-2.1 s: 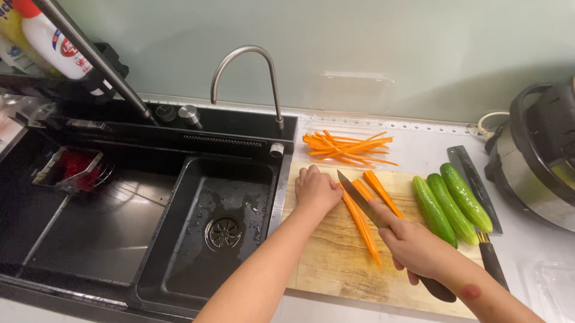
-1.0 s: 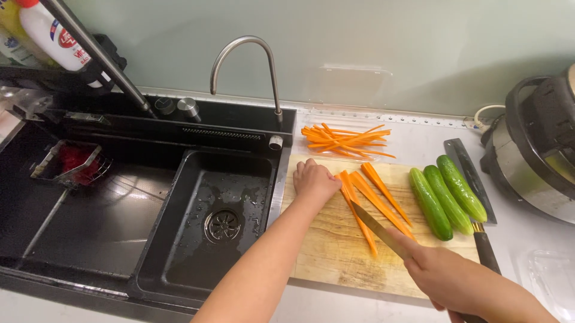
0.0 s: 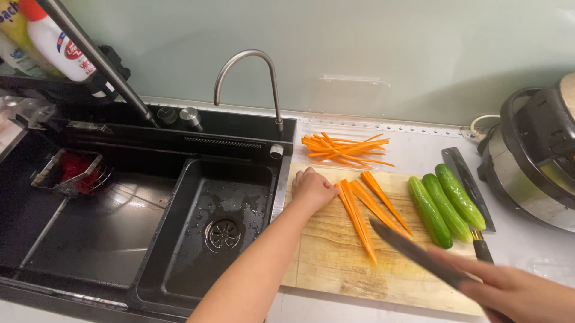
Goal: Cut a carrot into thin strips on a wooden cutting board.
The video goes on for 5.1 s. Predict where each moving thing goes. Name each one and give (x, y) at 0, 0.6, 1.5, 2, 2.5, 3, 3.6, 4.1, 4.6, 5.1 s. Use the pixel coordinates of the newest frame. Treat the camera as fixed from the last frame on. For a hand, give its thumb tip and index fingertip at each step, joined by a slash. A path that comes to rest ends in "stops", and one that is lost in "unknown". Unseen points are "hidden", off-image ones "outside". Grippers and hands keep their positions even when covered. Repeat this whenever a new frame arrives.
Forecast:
dark-handled pointed kitchen knife: (452, 277) (373, 227) (398, 250) (451, 261) (426, 217) (427, 200) (413, 192) (414, 187) (429, 176) (414, 180)
carrot slice cut into strips: (357, 220) (356, 223) (357, 221) (356, 221) (361, 221) (370, 205) (373, 201) (364, 198) (351, 144) (354, 145)
left hand: (336, 191)/(330, 194) (336, 193)/(329, 195) (336, 191)/(329, 194) (335, 194)/(345, 178) (328, 212)/(333, 204) (338, 223)/(338, 217) (349, 222)/(349, 217) (342, 218)/(345, 213) (329, 154)/(329, 145) (344, 154)/(341, 143)
right hand: (471, 262)/(450, 227) (368, 230)/(361, 200) (393, 248)/(375, 218) (453, 271)/(429, 244) (418, 220)/(421, 196) (399, 207)/(438, 174) (389, 205)/(425, 169) (390, 200)/(428, 166) (406, 185)/(449, 156) (396, 190)/(433, 158)

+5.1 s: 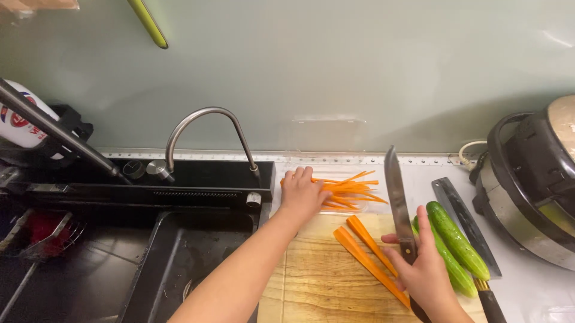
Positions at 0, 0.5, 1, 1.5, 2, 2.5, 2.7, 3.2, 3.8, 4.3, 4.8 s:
dark-handled pointed kitchen knife: (405, 233) (392, 245) (405, 248) (375, 300) (363, 322) (361, 315) outside outside (364, 322) (356, 320) (348, 314)
narrow tapered carrot slice: (371, 245) (368, 245) (342, 272) (337, 285) (337, 288) (338, 288) (337, 288) (338, 284) (338, 289) stops
left hand: (327, 199)/(323, 186) (349, 228)/(358, 223) (325, 249)/(332, 245) (324, 269)/(312, 248) (318, 261)/(312, 268) (320, 260)/(312, 268) (319, 260)/(311, 267) (319, 257)/(312, 263) (317, 261)/(309, 265) stops
right hand: (386, 248)/(424, 206) (379, 261)/(407, 212) (385, 267)/(422, 221) (368, 316)/(364, 269) outside/(353, 283) outside/(345, 279) outside/(357, 303) outside/(384, 318) outside/(351, 285) outside/(345, 282) outside/(336, 278)

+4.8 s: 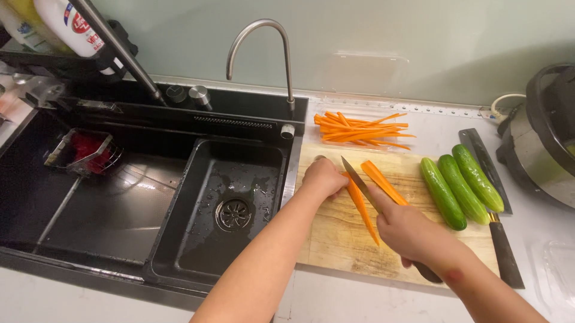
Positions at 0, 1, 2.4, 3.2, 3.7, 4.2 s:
dark-handled pointed kitchen knife: (380, 211) (418, 237) (443, 279) (372, 214) (412, 261) (416, 202)
left hand: (346, 182)/(340, 188) (345, 180)/(338, 180) (344, 181)/(338, 183) (342, 183)/(338, 188) (342, 182)/(338, 185) (356, 181)/(343, 168)
right hand: (379, 216)/(370, 186) (423, 247)/(403, 210) (439, 264)/(416, 223) (378, 226)/(367, 189) (436, 274)/(416, 233) (391, 218)/(411, 177)

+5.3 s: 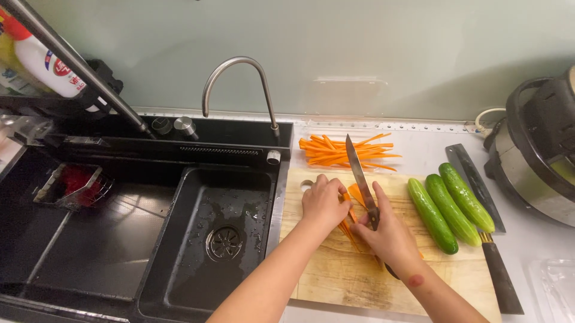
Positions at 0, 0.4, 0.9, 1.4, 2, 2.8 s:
dark-handled pointed kitchen knife: (370, 206) (374, 206) (375, 228) (375, 232) (378, 228) (420, 263)
narrow tapered carrot slice: (351, 229) (343, 219) (343, 224) stops
left hand: (350, 204)/(341, 193) (327, 190)/(323, 180) (338, 191)/(333, 193) (341, 193)/(336, 194) stops
right hand: (357, 225)/(377, 183) (355, 225)/(381, 183) (372, 238)/(371, 202) (374, 245)/(371, 210) (383, 243)/(371, 205) (435, 267)/(409, 233)

